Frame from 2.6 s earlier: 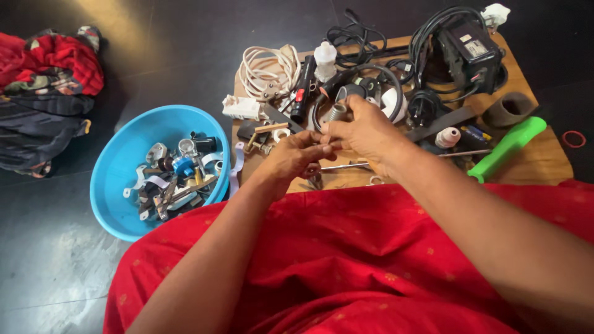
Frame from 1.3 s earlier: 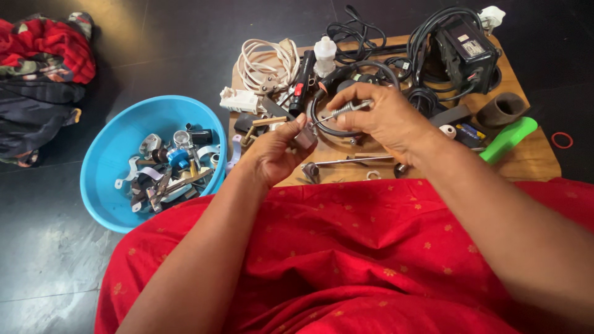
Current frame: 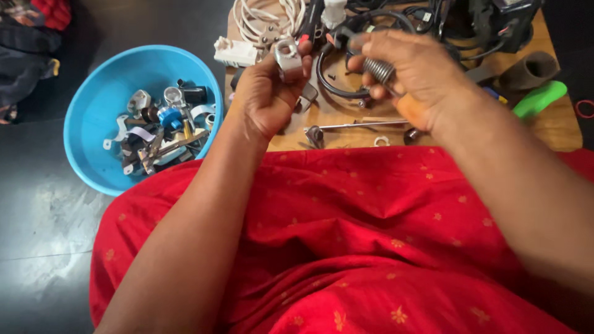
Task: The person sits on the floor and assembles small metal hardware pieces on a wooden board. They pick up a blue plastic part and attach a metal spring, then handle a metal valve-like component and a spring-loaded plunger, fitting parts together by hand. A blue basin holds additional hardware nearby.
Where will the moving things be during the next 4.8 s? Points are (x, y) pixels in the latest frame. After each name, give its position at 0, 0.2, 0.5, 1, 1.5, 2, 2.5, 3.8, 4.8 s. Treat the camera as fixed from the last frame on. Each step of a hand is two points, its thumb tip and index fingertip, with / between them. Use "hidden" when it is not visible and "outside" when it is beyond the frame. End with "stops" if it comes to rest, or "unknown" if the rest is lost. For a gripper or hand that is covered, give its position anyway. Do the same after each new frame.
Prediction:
coiled metal spring with hooks: (378, 69) (371, 76) (358, 87) (358, 87) (361, 90) (365, 93) (368, 96) (387, 84) (338, 80)
small silver metal block with hole: (288, 56) (303, 63) (309, 65) (322, 64) (315, 78) (315, 103) (320, 90) (292, 93) hidden
left hand: (279, 48)/(295, 43) (292, 45)/(307, 45) (297, 41)/(308, 49) (312, 55)/(323, 51) (301, 66)/(314, 73) (317, 85)/(321, 96) (318, 62)/(315, 66) (299, 83)/(297, 76) (259, 72)/(261, 61)
right hand: (370, 49)/(358, 47) (351, 57)/(340, 48) (337, 73)/(328, 65) (343, 75)/(334, 70) (333, 99)/(334, 95) (351, 101)/(345, 102) (354, 85)/(345, 101) (378, 73)/(381, 63) (344, 77)/(342, 68)

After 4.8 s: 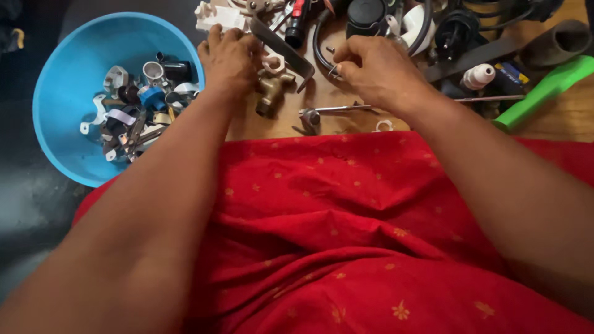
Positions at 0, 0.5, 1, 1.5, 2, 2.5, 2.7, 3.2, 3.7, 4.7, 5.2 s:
coiled metal spring with hooks: (338, 71) (346, 70) hidden hidden hidden (351, 71) stops
flat black rectangular plate: (238, 63) (238, 63) (252, 34) (319, 45) (332, 46) (181, 89) (176, 94) (165, 108) stops
flat silver spanner: hidden hidden hidden hidden hidden hidden hidden hidden (357, 31) (412, 33) (370, 58)
left hand: (256, 60)/(258, 49) (232, 49)/(228, 40) (258, 58)/(233, 12) (321, 83)/(312, 5) (313, 63)/(315, 30) (170, 80)/(167, 83) (199, 73)/(181, 52) (258, 79)/(244, 55) (302, 70)/(287, 33) (335, 117)/(333, 116) (303, 114)/(308, 105)
right hand: (344, 66)/(342, 58) (345, 62)/(349, 52) (341, 67)/(342, 58) (324, 44)/(311, 48) (333, 42)/(322, 53) (401, 39)/(408, 31) (399, 39)/(401, 32) (382, 66)/(384, 51) (384, 2)/outside (413, 20)/(403, 29) (370, 73)/(369, 56)

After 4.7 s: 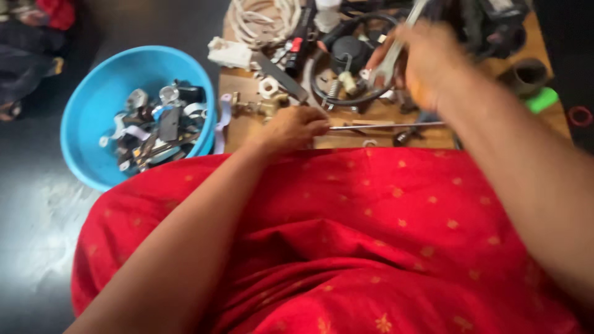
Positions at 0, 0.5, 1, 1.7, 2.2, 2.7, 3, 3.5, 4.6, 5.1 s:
flat silver spanner: (399, 42) (360, 67) (358, 87) (352, 82) (306, 42) (362, 52) (370, 60) stops
silver tubular socket spanner: hidden hidden hidden hidden (301, 70) (293, 70) (278, 74) (276, 77) (281, 80) (281, 82)
left hand: (327, 126)/(326, 124) (297, 124)/(302, 114) (291, 130)/(300, 119) (291, 124)/(300, 112) (312, 90)/(305, 92) (293, 82)/(292, 99) (286, 90)/(279, 89) (286, 89)/(280, 89) (294, 89)/(286, 94) (300, 89)/(290, 97)
right hand: (399, 29)/(390, 39) (361, 81)/(360, 65) (361, 103)/(374, 103) (371, 89)/(355, 79) (311, 68)/(312, 70) (366, 71)/(362, 53) (339, 117)/(332, 113) (353, 98)/(346, 97) (334, 118)/(320, 101) (313, 125)/(304, 105)

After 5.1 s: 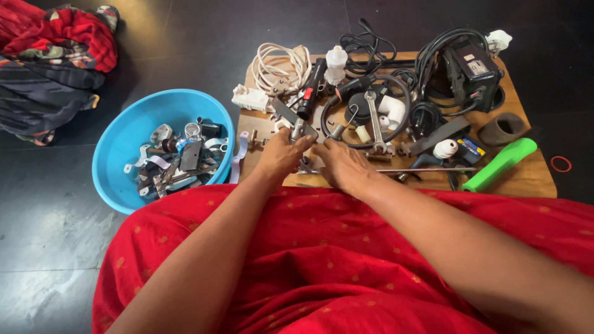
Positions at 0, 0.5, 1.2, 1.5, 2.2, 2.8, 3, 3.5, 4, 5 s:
silver tubular socket spanner: (297, 130) (297, 128) (302, 122) (338, 129) (355, 113) (378, 138) (391, 118) (417, 110) (414, 113) (407, 118)
round metal nut fitting: hidden hidden hidden (333, 165) (333, 165) (333, 165) (333, 165) (322, 148) (312, 133) (350, 158)
grey metal strip with bent ends: (289, 115) (289, 115) (289, 115) (289, 115) (296, 128) (293, 128) (288, 118) (293, 114) stops
left hand: (313, 137)/(303, 143) (309, 133)/(300, 138) (307, 126)/(313, 129) (315, 159)/(324, 128) (321, 163)/(320, 145) (319, 154)/(319, 145) (302, 144)/(309, 125) (342, 160)/(335, 142) (314, 137)/(310, 127) (294, 151)/(289, 121)
right hand: (322, 168)/(315, 150) (312, 175)/(297, 157) (316, 135)/(313, 133) (332, 127)/(333, 130) (351, 109)/(347, 114) (359, 124)/(363, 133) (383, 120)/(384, 116) (407, 87)/(405, 90) unknown

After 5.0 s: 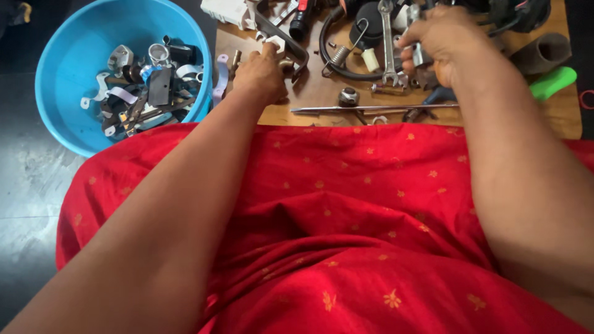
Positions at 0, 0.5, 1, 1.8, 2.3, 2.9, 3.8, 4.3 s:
silver tubular socket spanner: (417, 39) (463, 46) (510, 53) hidden hidden hidden (368, 49) (383, 31)
dark blue Y-shaped socket wrench: (439, 96) (439, 96) (439, 96) (439, 96) hidden hidden (334, 24) (270, 12)
brass tap valve: (260, 63) (274, 48) (282, 53) (288, 50) (286, 59) (275, 52) (281, 63) (285, 68)
long dark flat metal bar: (462, 55) (462, 55) (462, 55) (462, 55) hidden hidden (453, 2) hidden
left hand: (281, 87)/(273, 48) (288, 58)/(284, 29) (306, 78)/(306, 59) (305, 82)/(306, 63) (297, 87)/(307, 70) (296, 76)/(304, 70) (319, 36)/(328, 34) (275, 8)/(273, 21)

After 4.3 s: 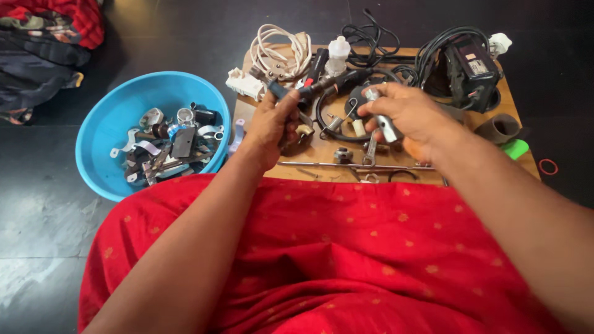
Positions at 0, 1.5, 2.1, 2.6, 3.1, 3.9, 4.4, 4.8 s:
silver tubular socket spanner: (381, 116) (371, 136) (360, 143) (355, 148) (397, 124) (379, 128) (356, 150) (398, 127)
dark blue Y-shaped socket wrench: (291, 98) (289, 89) (297, 96) (300, 99) (328, 84) (307, 104) (309, 98) (341, 93)
left hand: (295, 92)/(292, 100) (295, 91)/(303, 88) (303, 96)/(309, 95) (308, 100)/(312, 98) (279, 76)/(307, 82) (306, 94)/(306, 107) (314, 99)/(324, 103) (308, 108)/(312, 105)
right hand: (369, 103)/(365, 99) (359, 113)/(354, 120) (348, 123)/(344, 130) (336, 131)/(334, 128) (377, 100)/(378, 104) (373, 111)/(366, 108) (331, 129)/(333, 131) (371, 104)/(375, 108)

